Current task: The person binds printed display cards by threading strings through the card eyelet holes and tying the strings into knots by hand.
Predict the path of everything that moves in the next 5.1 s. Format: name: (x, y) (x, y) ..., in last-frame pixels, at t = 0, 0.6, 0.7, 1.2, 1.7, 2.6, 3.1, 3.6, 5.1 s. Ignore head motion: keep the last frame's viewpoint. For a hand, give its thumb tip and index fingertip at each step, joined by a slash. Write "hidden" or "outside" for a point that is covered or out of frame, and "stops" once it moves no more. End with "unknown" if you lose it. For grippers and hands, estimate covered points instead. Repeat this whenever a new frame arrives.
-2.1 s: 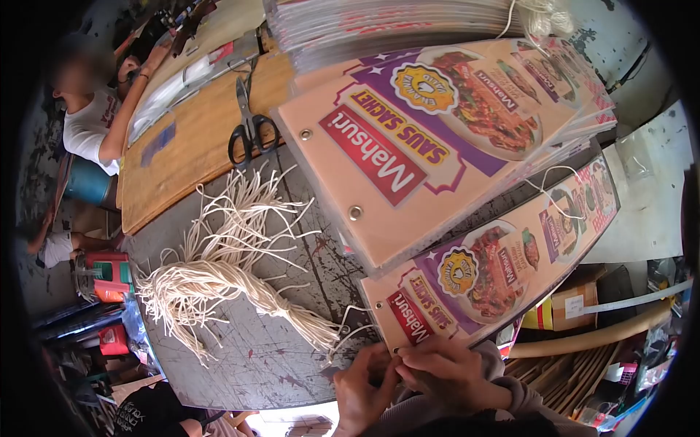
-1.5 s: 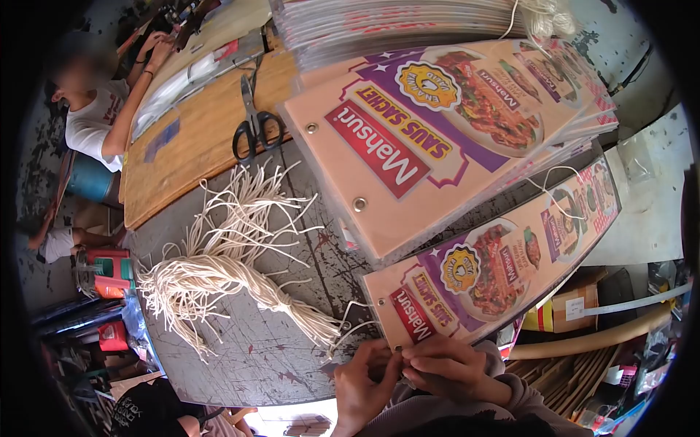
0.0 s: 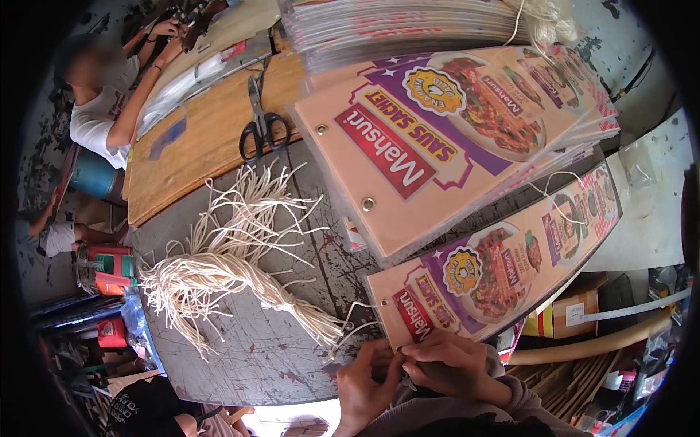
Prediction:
wooden-handled awl: hidden (419, 389) (423, 393) hidden hidden (415, 389) (418, 372) (417, 375) (397, 389)
right hand: (402, 364)/(413, 352) (385, 385)/(403, 367) (386, 386)/(406, 366) (388, 364)/(402, 367) (381, 374)/(391, 364) (414, 388)/(400, 365) (416, 383)/(417, 361) (415, 386)/(415, 353) (396, 381)/(396, 365)

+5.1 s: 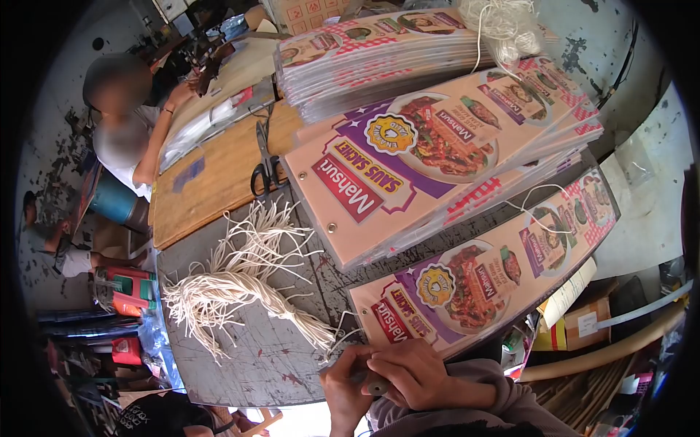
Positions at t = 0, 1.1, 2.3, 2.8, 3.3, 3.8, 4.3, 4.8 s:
left hand: (380, 363)/(370, 351) (378, 363)/(372, 354) outside (321, 429)/(314, 429) (333, 426)/(324, 422) (351, 419)/(345, 411) (364, 369)/(373, 355) (374, 367)/(381, 361)
right hand: (377, 379)/(372, 361) (313, 436)/(299, 403) outside/(287, 433) (308, 432)/(303, 426) (321, 426)/(313, 419) (363, 419)/(353, 409) (481, 377)/(473, 364) (465, 364)/(463, 359)

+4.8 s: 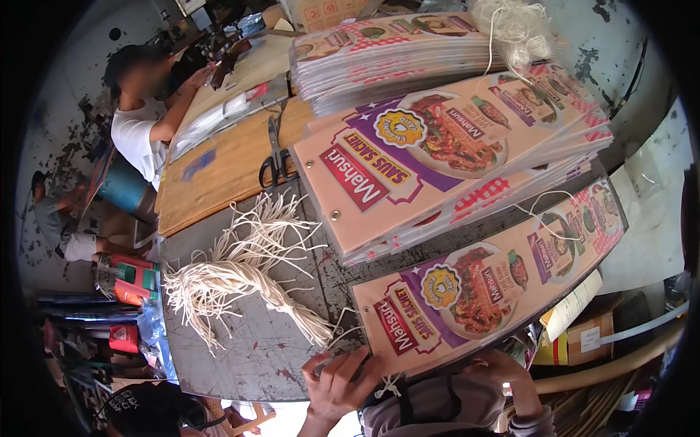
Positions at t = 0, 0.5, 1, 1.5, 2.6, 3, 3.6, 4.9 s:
wooden-handled awl: hidden hidden (446, 407) (227, 345) (245, 312) stops
single white string: (550, 215) (550, 215) (550, 215) (550, 215) (481, 293) (447, 300) (449, 302) (498, 326)
left hand: (371, 368)/(379, 362) (364, 373)/(371, 369) (421, 429)/(432, 411) (223, 368)/(208, 353) (353, 365)/(355, 353) (368, 359)/(369, 352) (371, 360)/(370, 349) (358, 362)/(367, 352)
right hand: (464, 372)/(463, 367) (460, 377)/(455, 366) (459, 411)/(443, 396) (514, 361)/(511, 345) (463, 333)/(461, 323) (393, 368)/(392, 355) (392, 371)/(392, 357) (627, 254)/(619, 267)

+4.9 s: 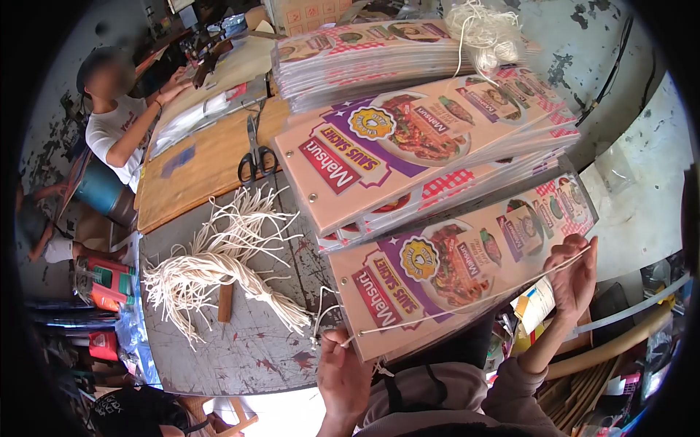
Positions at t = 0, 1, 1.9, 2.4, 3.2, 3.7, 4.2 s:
single white string: (470, 306) (396, 348) (386, 351) (431, 284) (417, 277) (408, 272) (347, 343)
set of Mahsuri display cards: (470, 257) (480, 273) (480, 273) (482, 275) (480, 262) stops
left hand: (337, 344)/(345, 334) (330, 317)/(361, 308) (341, 323)/(368, 307) (343, 323)/(355, 301) (331, 321)/(355, 298) (326, 324)/(330, 314) (296, 352)/(339, 299)
right hand: (594, 236)/(586, 247) (374, 310)/(378, 300) (374, 321)/(367, 308) (367, 319)/(370, 313) (354, 338)/(341, 311) (358, 335)/(334, 311) (354, 349)/(354, 337)

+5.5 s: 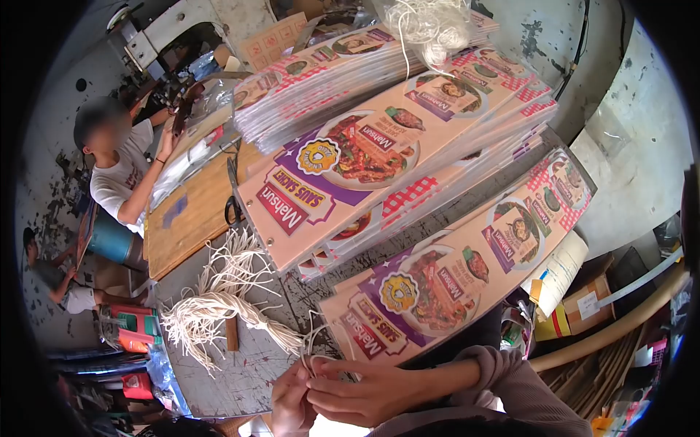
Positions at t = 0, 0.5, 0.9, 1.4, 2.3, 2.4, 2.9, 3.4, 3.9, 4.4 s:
single white string: (310, 369) (332, 359) (328, 345) (326, 344) (326, 337) (335, 341) (314, 356) (349, 325) (356, 305) (362, 301)
set of Mahsuri display cards: (460, 279) (460, 279) (460, 279) (460, 279) (460, 279) (460, 279) (460, 279) (469, 269) (468, 240) (468, 237)
left hand: (292, 371)/(325, 366) (329, 359)/(329, 353) (335, 350)/(332, 343) (328, 345)/(312, 337) (314, 340)/(308, 333) (340, 350)/(326, 344) (300, 371)/(294, 367) (399, 368)/(344, 330) (384, 346)/(364, 301) (405, 341)/(353, 286)
right hand: (334, 407)/(319, 400) (336, 355)/(332, 346) (341, 346)/(335, 336) (339, 355)/(334, 345) (343, 336)/(337, 330) (342, 342)/(335, 332) (337, 357)/(329, 343) (574, 229)/(573, 213) (569, 184)/(562, 173) (547, 187)/(539, 179)

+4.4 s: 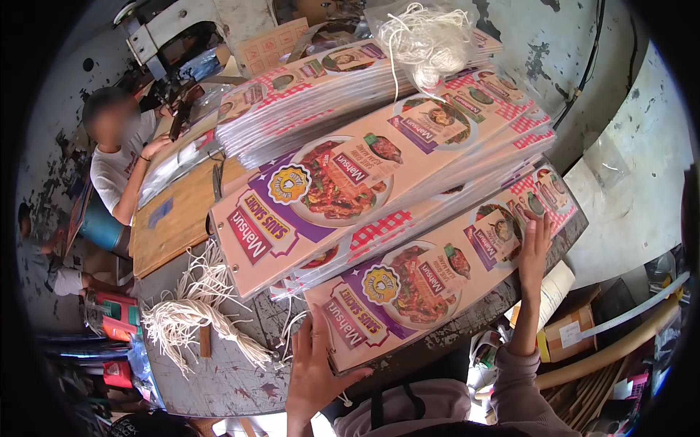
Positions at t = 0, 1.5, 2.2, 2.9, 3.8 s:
left hand: (367, 368)/(319, 312) (334, 361)/(326, 335) (265, 378)/(261, 362) (326, 381)/(323, 372) (236, 276)/(215, 258)
right hand: (534, 224)/(527, 213) (503, 231)/(511, 220) (513, 233)/(520, 225) (406, 225)/(392, 198) (373, 215)/(375, 188)

